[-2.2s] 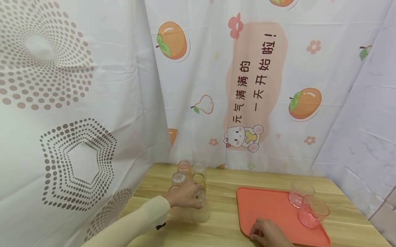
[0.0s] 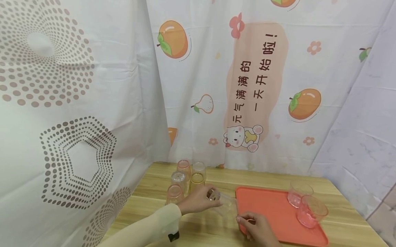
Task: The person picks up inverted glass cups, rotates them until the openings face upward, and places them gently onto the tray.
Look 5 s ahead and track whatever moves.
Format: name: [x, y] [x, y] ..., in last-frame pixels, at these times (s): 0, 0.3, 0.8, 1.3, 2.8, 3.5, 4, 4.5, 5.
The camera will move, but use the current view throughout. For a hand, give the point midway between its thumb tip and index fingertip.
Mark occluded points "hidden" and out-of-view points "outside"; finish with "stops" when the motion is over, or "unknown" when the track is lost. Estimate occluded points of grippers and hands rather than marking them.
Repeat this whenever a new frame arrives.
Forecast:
clear glass cup: [223, 204] [225, 205] [230, 206] [238, 205] [258, 209] [273, 211] [286, 217] [295, 223] [299, 225]
left hand: [220, 201] [221, 202] [221, 207] [221, 218] [233, 229] [237, 230] stops
right hand: [236, 221] [236, 217] [240, 215] [249, 213] [269, 219] [284, 222] [295, 228] [303, 233] [304, 235]

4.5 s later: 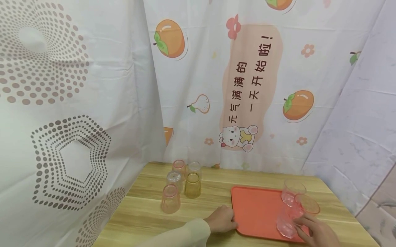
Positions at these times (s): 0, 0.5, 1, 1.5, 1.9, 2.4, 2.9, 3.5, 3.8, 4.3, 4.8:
left hand: [233, 229] [233, 230] [233, 229] [232, 228] [232, 228] [232, 228] [232, 228] [232, 228] [229, 225] [213, 210] [196, 199]
right hand: [297, 231] [298, 233] [294, 229] [284, 227] [272, 227] [256, 232] [247, 237] [243, 240] stops

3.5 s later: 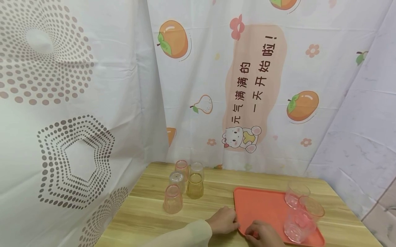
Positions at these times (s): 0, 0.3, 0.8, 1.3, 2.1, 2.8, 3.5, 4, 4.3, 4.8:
pink glass cup: [173, 199] [173, 199] [173, 199] [173, 199] [173, 199] [173, 204] [172, 203] [172, 204] [174, 206] [181, 207]
left hand: [235, 230] [231, 226] [215, 210] [198, 200] [181, 191] [175, 196] [172, 198] [170, 198] [172, 198] [178, 199]

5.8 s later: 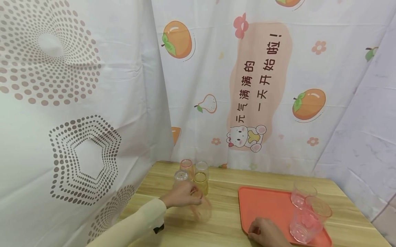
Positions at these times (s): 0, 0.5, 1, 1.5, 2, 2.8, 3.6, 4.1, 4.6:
pink glass cup: [200, 207] [208, 208] [217, 208] [224, 211] [226, 212] [231, 211] [248, 201] [259, 198] [269, 197]
left hand: [200, 201] [206, 203] [211, 204] [216, 205] [218, 205] [221, 212] [228, 226] [235, 229] [237, 230]
right hand: [249, 240] [248, 239] [242, 231] [235, 226] [237, 222] [241, 214] [254, 206] [265, 204] [276, 204]

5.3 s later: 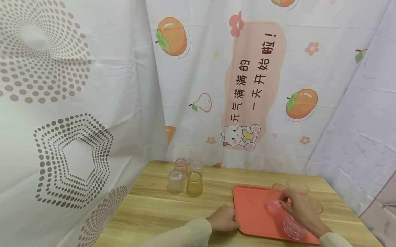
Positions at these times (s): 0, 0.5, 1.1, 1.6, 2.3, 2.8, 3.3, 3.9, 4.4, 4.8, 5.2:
pink glass cup: [275, 198] [280, 201] [281, 201] [282, 201] stops
left hand: [234, 230] [235, 230] [235, 230] [234, 228] [233, 227] [234, 229] [234, 228] [228, 225] [216, 211] [209, 197] [202, 182]
right hand: [281, 205] [284, 207] [285, 207] [280, 205] [265, 215] [255, 226] [249, 235] [246, 239] stops

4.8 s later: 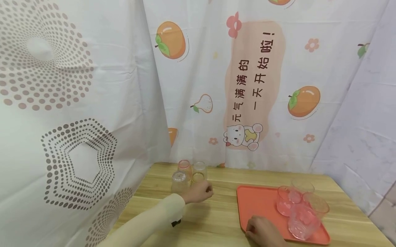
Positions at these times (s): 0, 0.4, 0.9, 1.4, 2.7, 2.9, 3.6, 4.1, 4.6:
yellow glass cup: [198, 181] [198, 181] [198, 187] [199, 188] [203, 191] [205, 193] [212, 197] [217, 201] [222, 204]
left hand: [211, 197] [205, 183] [199, 181] [199, 182] [205, 185] [206, 185] [213, 191] [216, 194] [219, 197]
right hand: [247, 238] [247, 238] [247, 239] [247, 239] [247, 238] [247, 238] [247, 238] [247, 238] [241, 228]

